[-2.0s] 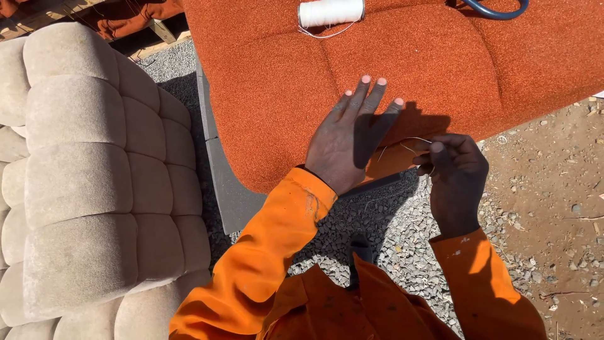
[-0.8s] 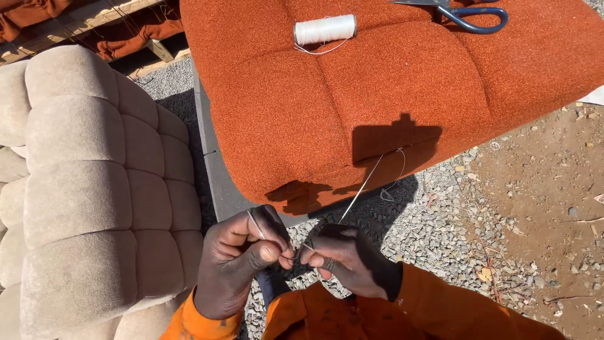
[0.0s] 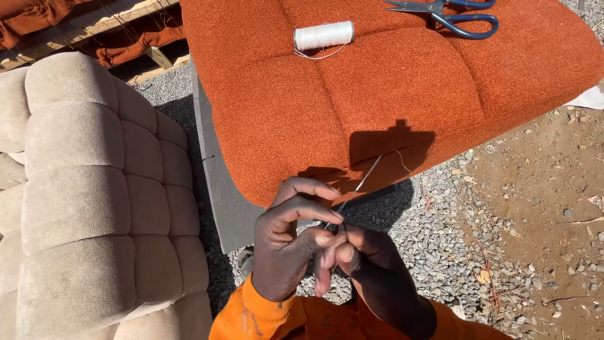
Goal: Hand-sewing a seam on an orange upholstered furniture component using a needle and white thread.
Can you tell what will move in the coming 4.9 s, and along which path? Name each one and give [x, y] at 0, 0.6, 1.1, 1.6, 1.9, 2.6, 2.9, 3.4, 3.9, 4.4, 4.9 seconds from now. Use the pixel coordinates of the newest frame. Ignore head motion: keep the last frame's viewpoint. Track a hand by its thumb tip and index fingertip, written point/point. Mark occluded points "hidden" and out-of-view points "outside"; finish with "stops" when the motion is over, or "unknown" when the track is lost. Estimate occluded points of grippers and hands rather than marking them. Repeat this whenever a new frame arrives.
curved metal needle: [334, 216] [572, 221] [429, 179] [396, 170] [420, 150] [399, 152] [396, 156] [391, 158] [400, 152] [373, 165] [379, 173]
length of white thread: [366, 177] [388, 198] [313, 263] [346, 257] [396, 170] [396, 174] [397, 184] [389, 200] [389, 201] [386, 193] [393, 178]
left hand: [326, 224]/[339, 214] [373, 193]/[373, 205] [208, 283]/[205, 283] [304, 200]/[308, 172] [363, 168]/[377, 107] [362, 165]/[376, 104] [362, 164]/[377, 103] [357, 168]/[379, 105] [349, 167]/[383, 119] [365, 171]/[365, 164] [387, 195]/[367, 185]
right hand: [342, 249]/[322, 264] [517, 231]/[478, 213] [446, 194]/[429, 165] [418, 175]/[404, 159] [439, 158]/[423, 145] [416, 154]/[403, 148] [409, 160]/[397, 152] [402, 164]/[392, 158] [422, 159]/[416, 154] [395, 154]/[382, 162] [407, 168]/[409, 155]

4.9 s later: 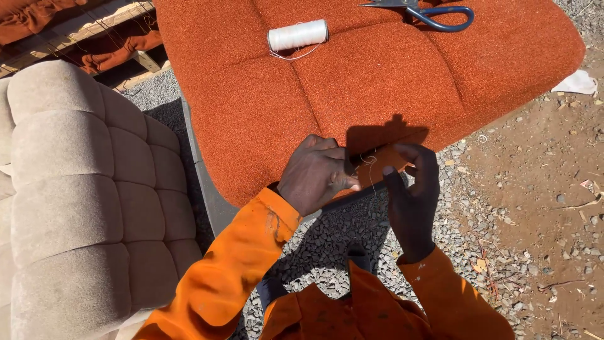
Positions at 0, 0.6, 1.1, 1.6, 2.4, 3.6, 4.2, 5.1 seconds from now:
curved metal needle: [357, 170] [241, 145] [236, 178] [310, 223] [388, 178] [376, 150] [379, 149] [370, 153]
length of white thread: [371, 175] [343, 156] [317, 165] [353, 187] [299, 246] [371, 167] [374, 167] [365, 172]
left hand: [366, 192]/[346, 183] [257, 177]/[260, 135] [286, 188]/[289, 166] [353, 173]/[343, 193] [92, 282]/[91, 285] [334, 165]/[353, 106] stops
right hand: [384, 164]/[387, 151] [270, 159]/[252, 182] [266, 192]/[255, 218] [343, 236]/[326, 258] [405, 185]/[399, 181] [386, 155]/[379, 149] [395, 156]/[390, 151] [377, 158]/[370, 154]

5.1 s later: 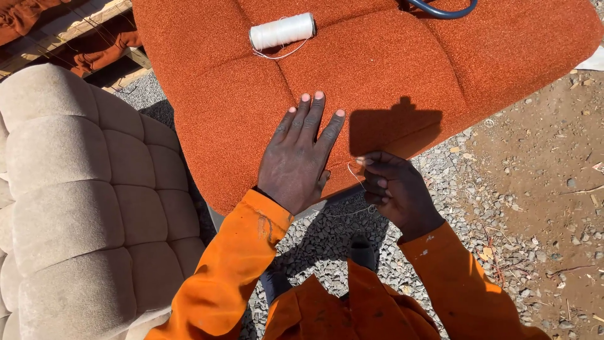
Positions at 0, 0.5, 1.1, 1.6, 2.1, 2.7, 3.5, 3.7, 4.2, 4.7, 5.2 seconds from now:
curved metal needle: [361, 160] [360, 160] [358, 159] [372, 157] [363, 158] [335, 227] [246, 195] [296, 190] [356, 216] [342, 213] [377, 202]
length of white thread: [357, 179] [355, 175] [354, 172] [365, 175] [363, 201] [332, 184] [319, 187] [324, 189] [339, 184] [340, 196] [350, 192]
left hand: [323, 175]/[341, 113] [321, 175]/[340, 114] [318, 175]/[343, 114] [317, 178]/[343, 119] [321, 179]/[337, 169] [345, 239]/[335, 242] [238, 167]/[251, 181] [241, 187]/[255, 199] [340, 186]/[339, 206] [322, 202]/[329, 203] [291, 227]/[293, 223]
right hand: [368, 164]/[361, 160] [369, 163]/[360, 158] [367, 160]/[362, 158] [385, 166]/[377, 162] [376, 162]/[372, 153] [372, 196]/[366, 175] [266, 215]/[288, 248] [313, 219]/[321, 260] [375, 244]/[383, 281] [363, 237]/[370, 275] [392, 224]/[393, 265]

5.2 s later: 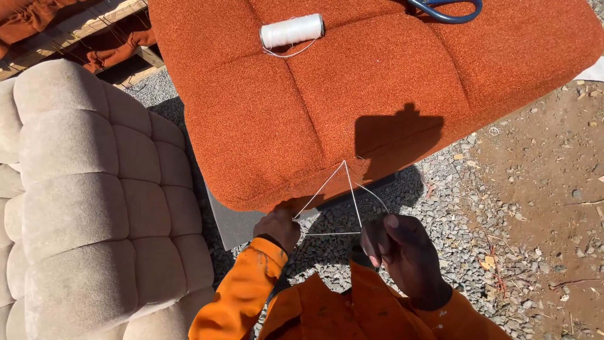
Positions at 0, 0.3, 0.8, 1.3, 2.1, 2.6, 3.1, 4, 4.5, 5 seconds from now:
curved metal needle: [375, 195] [384, 175] [358, 164] [356, 157] [354, 156] [354, 156] [351, 161] [359, 161] [322, 186] [311, 211]
length of white thread: [349, 189] [279, 210] [335, 206] [350, 169] [350, 169] [354, 175] [349, 179] [363, 189] [357, 183] [322, 183]
left hand: [291, 223]/[293, 219] [165, 265]/[167, 263] [198, 204]/[201, 202] [328, 169]/[326, 119] [330, 169]/[327, 119] [328, 169]/[327, 118] [317, 175]/[328, 117] [313, 178]/[335, 138] [319, 183]/[327, 173] [316, 216]/[308, 229]
right hand: [388, 217]/[388, 257] [383, 196]/[358, 182] [372, 173]/[356, 159] [375, 160]/[362, 155] [374, 158]/[360, 156] [370, 157]/[359, 153] [360, 166]/[355, 163] [375, 166]/[368, 159] [376, 162]/[367, 153] [325, 216]/[328, 181]

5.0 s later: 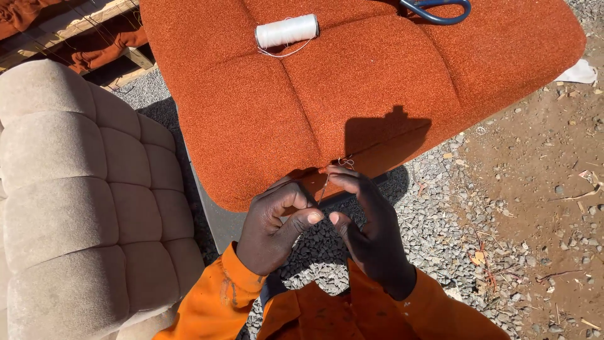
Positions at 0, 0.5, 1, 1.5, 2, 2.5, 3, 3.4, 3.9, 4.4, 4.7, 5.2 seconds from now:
curved metal needle: [318, 205] [239, 161] [250, 173] [390, 179] [373, 174] [389, 182] [361, 169] [352, 158] [348, 159] [341, 158] stops
length of white thread: [328, 178] [326, 166] [315, 172] [349, 207] [339, 196] [344, 196] [273, 251] [296, 232] [350, 198] [348, 188] stops
left hand: [323, 210]/[315, 223] [256, 182]/[256, 139] [256, 172]/[257, 156] [339, 171]/[350, 194] [321, 187]/[332, 190] [321, 214]/[327, 213] [78, 311]/[77, 305] [174, 237]/[170, 239] [314, 177]/[311, 118] [314, 174]/[310, 116] [312, 173]/[312, 117] [312, 174]/[315, 118]
right hand: [332, 210]/[334, 176] [266, 175]/[249, 197] [280, 188]/[268, 211] [406, 203]/[394, 217] [392, 189]/[380, 209] [405, 199]/[388, 214] [374, 180]/[351, 176] [366, 167]/[358, 160] [364, 166]/[359, 163] [356, 162]/[352, 162] [356, 161]/[352, 159] [349, 164]/[343, 165]

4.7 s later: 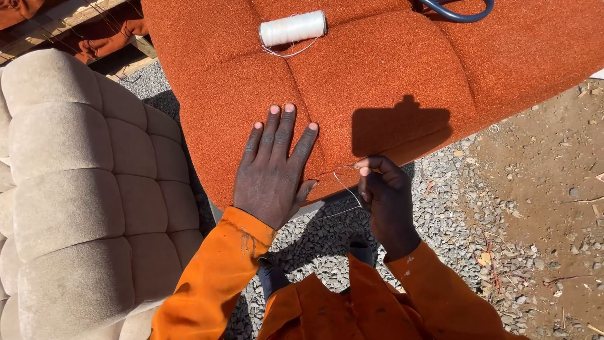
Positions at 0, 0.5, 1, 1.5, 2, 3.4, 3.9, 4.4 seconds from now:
curved metal needle: [346, 167] [343, 169] [351, 170] [337, 175] [351, 165] [278, 274] [258, 211] [336, 226]
length of white thread: [354, 196] [351, 193] [349, 191] [349, 200] [342, 176] [308, 204] [297, 206] [329, 205]
left hand: [314, 181]/[315, 123] [315, 181]/[318, 124] [299, 189]/[276, 124] [298, 191]/[277, 130] [300, 185]/[282, 128] [258, 269]/[274, 276] [245, 211]/[218, 169] [329, 194]/[333, 210]
right hand: [361, 169]/[357, 167] [354, 172]/[347, 173] [368, 182]/[360, 178] [343, 180]/[334, 180] [366, 166]/[358, 170] [275, 274]/[271, 263] [269, 227]/[285, 260] [341, 245]/[356, 282]

